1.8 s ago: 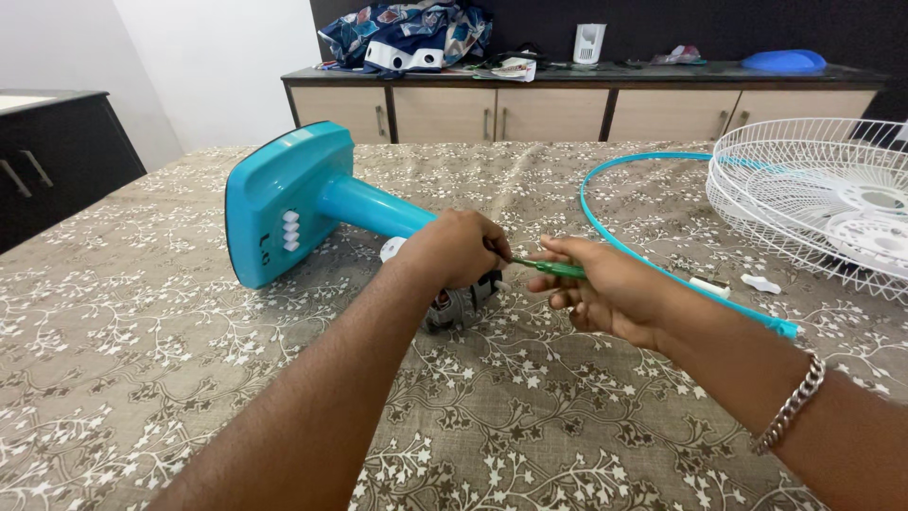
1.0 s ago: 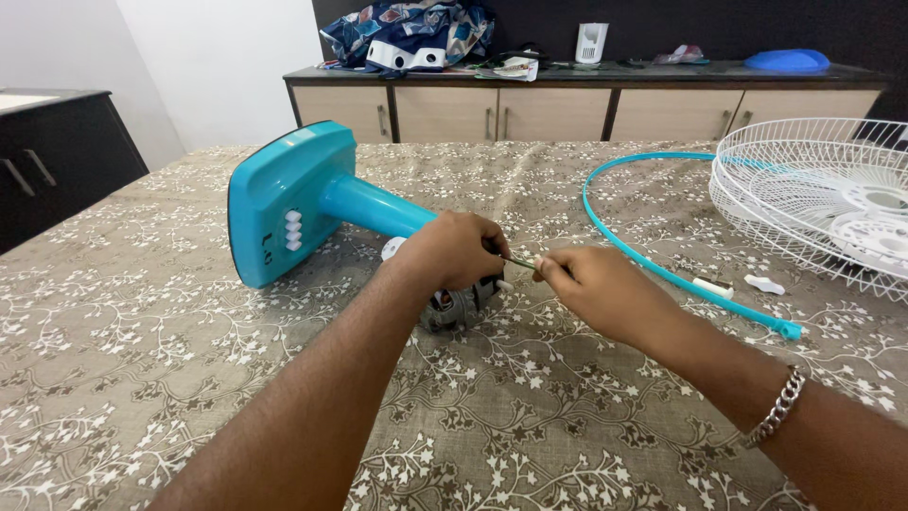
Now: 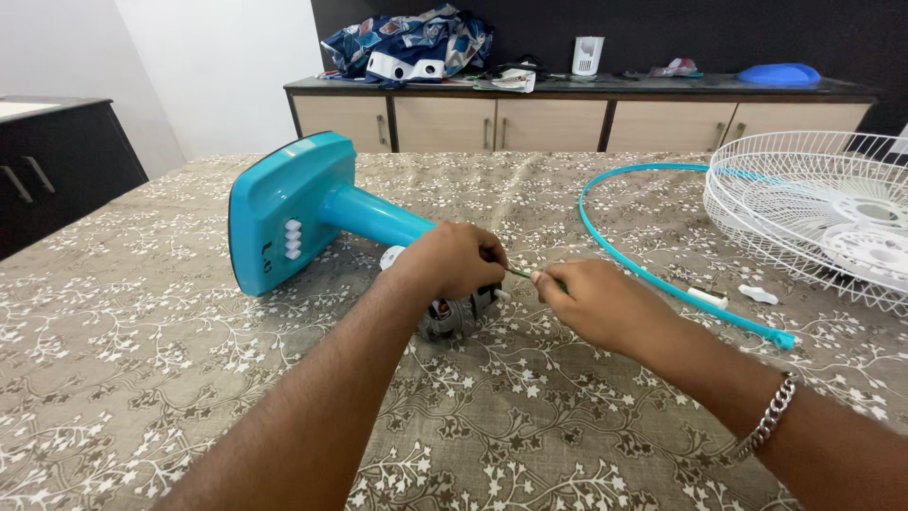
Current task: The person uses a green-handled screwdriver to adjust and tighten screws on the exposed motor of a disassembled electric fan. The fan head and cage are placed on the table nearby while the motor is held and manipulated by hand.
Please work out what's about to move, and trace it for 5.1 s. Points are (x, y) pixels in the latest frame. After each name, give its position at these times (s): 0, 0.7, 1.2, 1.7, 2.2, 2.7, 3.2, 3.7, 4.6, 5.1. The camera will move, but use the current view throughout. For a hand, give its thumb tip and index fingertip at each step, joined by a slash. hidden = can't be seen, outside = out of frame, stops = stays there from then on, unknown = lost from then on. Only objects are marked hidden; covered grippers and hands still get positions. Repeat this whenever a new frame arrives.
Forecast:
green-handled screwdriver: (542, 280) (541, 278) (551, 286) (544, 269) (547, 283) (546, 282) (545, 281) (543, 276) (557, 313) (526, 325)
metal fan motor with black gearbox: (460, 305) (456, 306) (458, 303) (454, 299) (454, 301) (453, 300) (452, 298) (460, 300) (461, 289) (444, 284)
left hand: (499, 276)/(499, 265) (497, 280)/(499, 269) (494, 259)/(510, 256) (490, 268)/(502, 245) (481, 267)/(493, 247) (484, 266)/(494, 240) (480, 266)/(499, 239) (498, 282)/(517, 254) (481, 332)/(454, 251) (454, 329)/(439, 250)
right hand: (537, 282)/(549, 296) (547, 290)/(536, 280) (551, 286)/(554, 297) (545, 273)/(538, 279) (547, 283)/(537, 288) (548, 282)/(537, 289) (547, 281)/(538, 288) (549, 278)/(543, 289) (541, 295)/(527, 307) (517, 303)/(494, 300)

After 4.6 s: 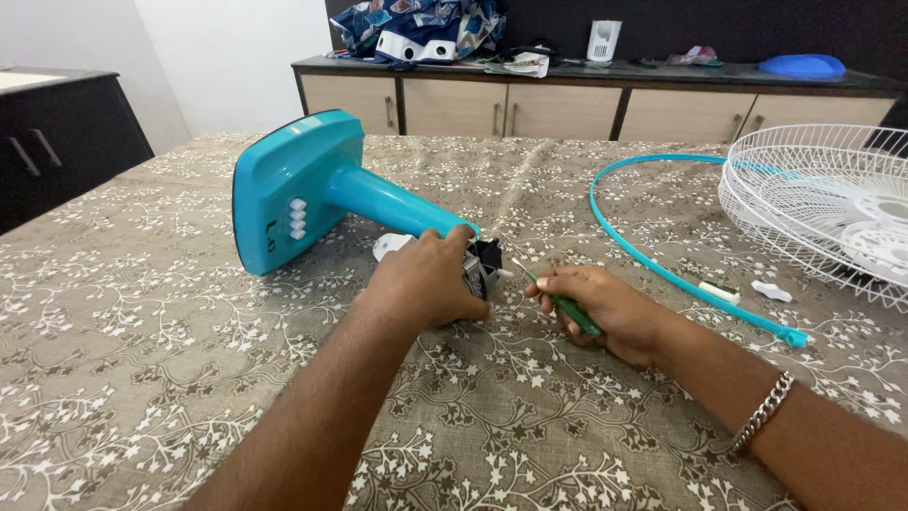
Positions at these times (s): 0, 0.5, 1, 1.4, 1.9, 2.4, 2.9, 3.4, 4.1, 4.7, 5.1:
green-handled screwdriver: (562, 304) (531, 314) (531, 319) (531, 320) (528, 317) (540, 320) (514, 289) (524, 318) (533, 304) (534, 307) (506, 287)
metal fan motor with black gearbox: (467, 277) (450, 271) stops
left hand: (485, 320)/(460, 239) (459, 316)/(446, 237) (467, 311)/(455, 236) stops
right hand: (547, 285)/(533, 297) (523, 292)/(499, 289) (518, 293)/(508, 314) (519, 292)/(504, 305) (514, 292)/(504, 302) (511, 298)/(500, 302) (513, 295)/(519, 318) (513, 293)/(494, 305) (521, 284)/(494, 298) (516, 287)/(519, 291) (512, 289)/(509, 297)

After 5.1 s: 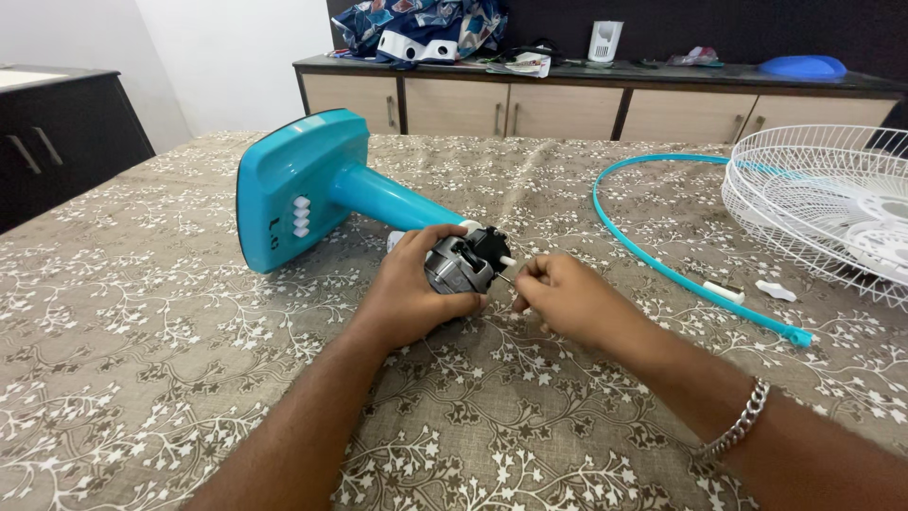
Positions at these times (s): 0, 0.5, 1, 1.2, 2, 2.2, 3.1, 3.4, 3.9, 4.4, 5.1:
green-handled screwdriver: (512, 282) (519, 281) (538, 278) (524, 275) (551, 223) (557, 207) (552, 254) (552, 254) (540, 260) (538, 240) (530, 231)
metal fan motor with black gearbox: (463, 264) (462, 261) (463, 262) (463, 262) (433, 233) (435, 233) (453, 243) stops
left hand: (478, 305)/(460, 231) (477, 304)/(459, 229) (479, 306)/(459, 228) (480, 305)/(460, 229) (456, 248)/(420, 199) (463, 255)/(423, 199) (479, 275)/(439, 211) (478, 275)/(438, 210) (475, 275)/(434, 211) (478, 283)/(443, 218) (477, 278)/(442, 215)
right hand: (518, 284)/(516, 293) (524, 293)/(524, 281) (518, 283)/(525, 260) (538, 275)/(538, 286) (560, 207)/(531, 227) (557, 217)/(549, 216) (530, 254)/(551, 254) (532, 254)/(553, 254) (520, 265)/(546, 263) (539, 225)/(554, 229) (536, 240)/(545, 204)

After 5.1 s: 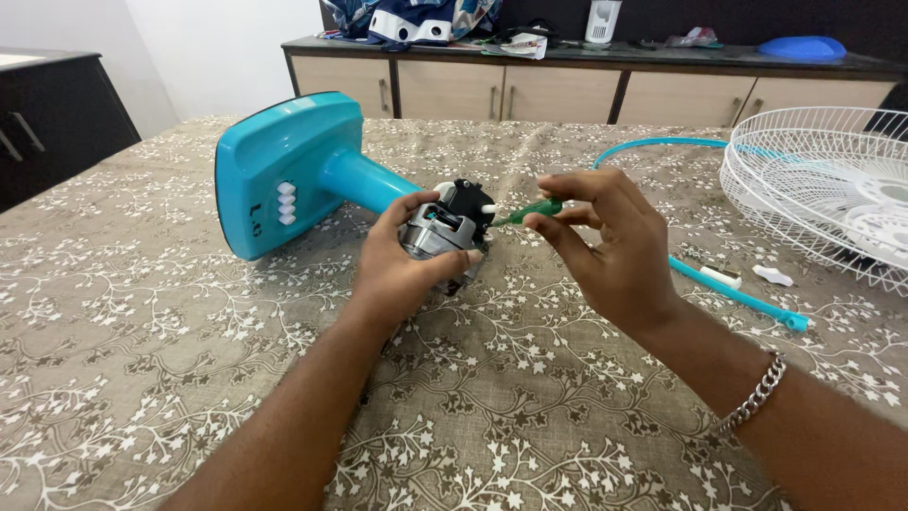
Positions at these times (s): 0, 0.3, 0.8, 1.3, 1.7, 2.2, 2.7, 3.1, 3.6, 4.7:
right hand: (532, 223)/(541, 185) (529, 241)/(528, 210) (526, 240)/(519, 207) (539, 225)/(544, 198) (522, 236)/(525, 192) (526, 236)/(518, 209) (531, 249)/(529, 214) (554, 236)/(539, 211) (528, 246)/(522, 221) (540, 241)/(531, 221)

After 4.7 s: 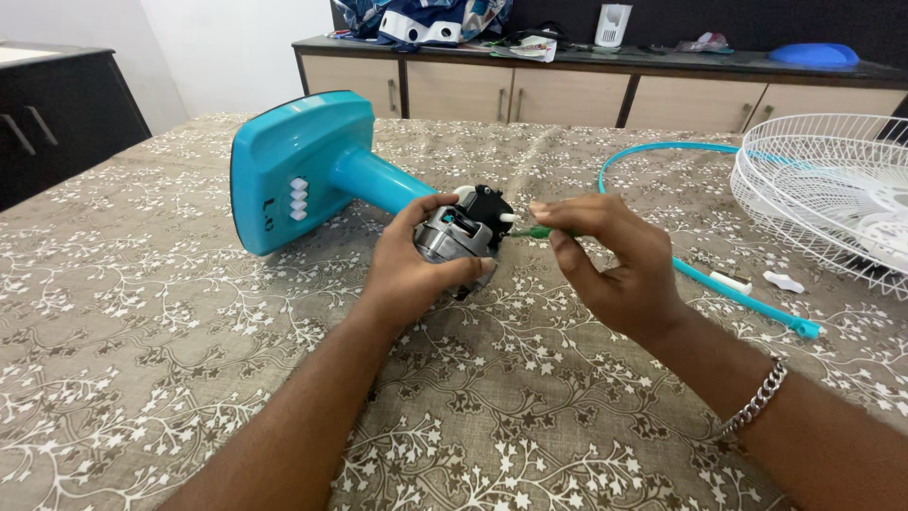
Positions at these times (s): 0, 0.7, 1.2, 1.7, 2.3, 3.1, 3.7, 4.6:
right hand: (553, 244)/(545, 224) (540, 246)/(535, 208) (558, 233)/(565, 193) (561, 246)/(549, 220) (539, 247)/(544, 211) (548, 251)/(545, 217) (543, 242)/(540, 199) (548, 249)/(543, 209)

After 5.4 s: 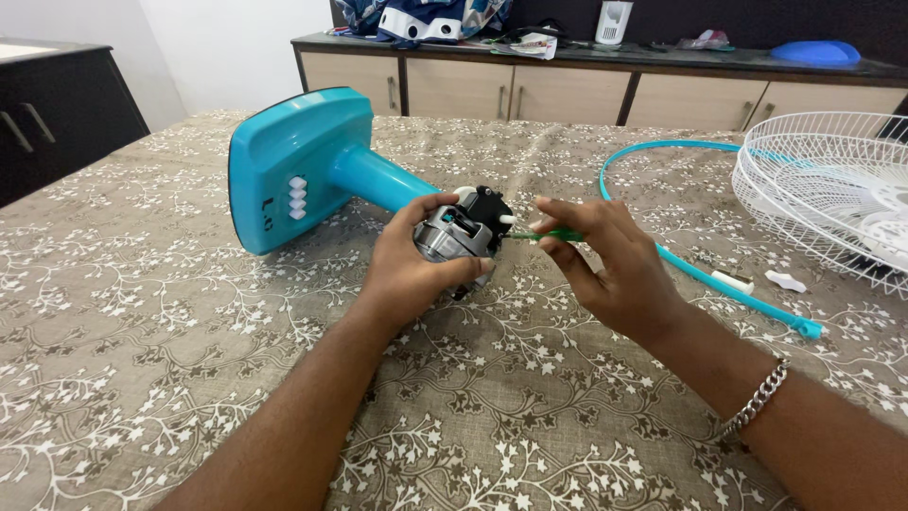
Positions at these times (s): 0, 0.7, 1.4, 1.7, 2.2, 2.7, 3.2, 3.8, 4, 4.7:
green-handled screwdriver: (545, 236) (537, 229) (543, 281) (524, 360) (541, 379) (575, 228) (579, 171) (535, 189) (533, 190) (519, 191)
metal fan motor with black gearbox: (458, 234) (462, 232) (463, 234) (460, 229) (430, 214) (470, 260) (476, 277) stops
left hand: (486, 269)/(455, 203) (485, 270)/(454, 205) (487, 270)/(458, 202) (486, 263)/(453, 198) (444, 223)/(418, 174) (477, 311)/(472, 231) (509, 300)/(502, 221) (511, 292)/(491, 221) (508, 288)/(490, 221) (511, 283)/(493, 221)
right hand: (546, 250)/(538, 204) (538, 244)/(528, 207) (553, 243)/(537, 219) (515, 337)/(498, 324) (550, 387)/(519, 361) (576, 234)/(554, 204) (594, 118)/(576, 125) (539, 135)/(539, 147) (531, 136)/(538, 144) (503, 169)/(499, 159)

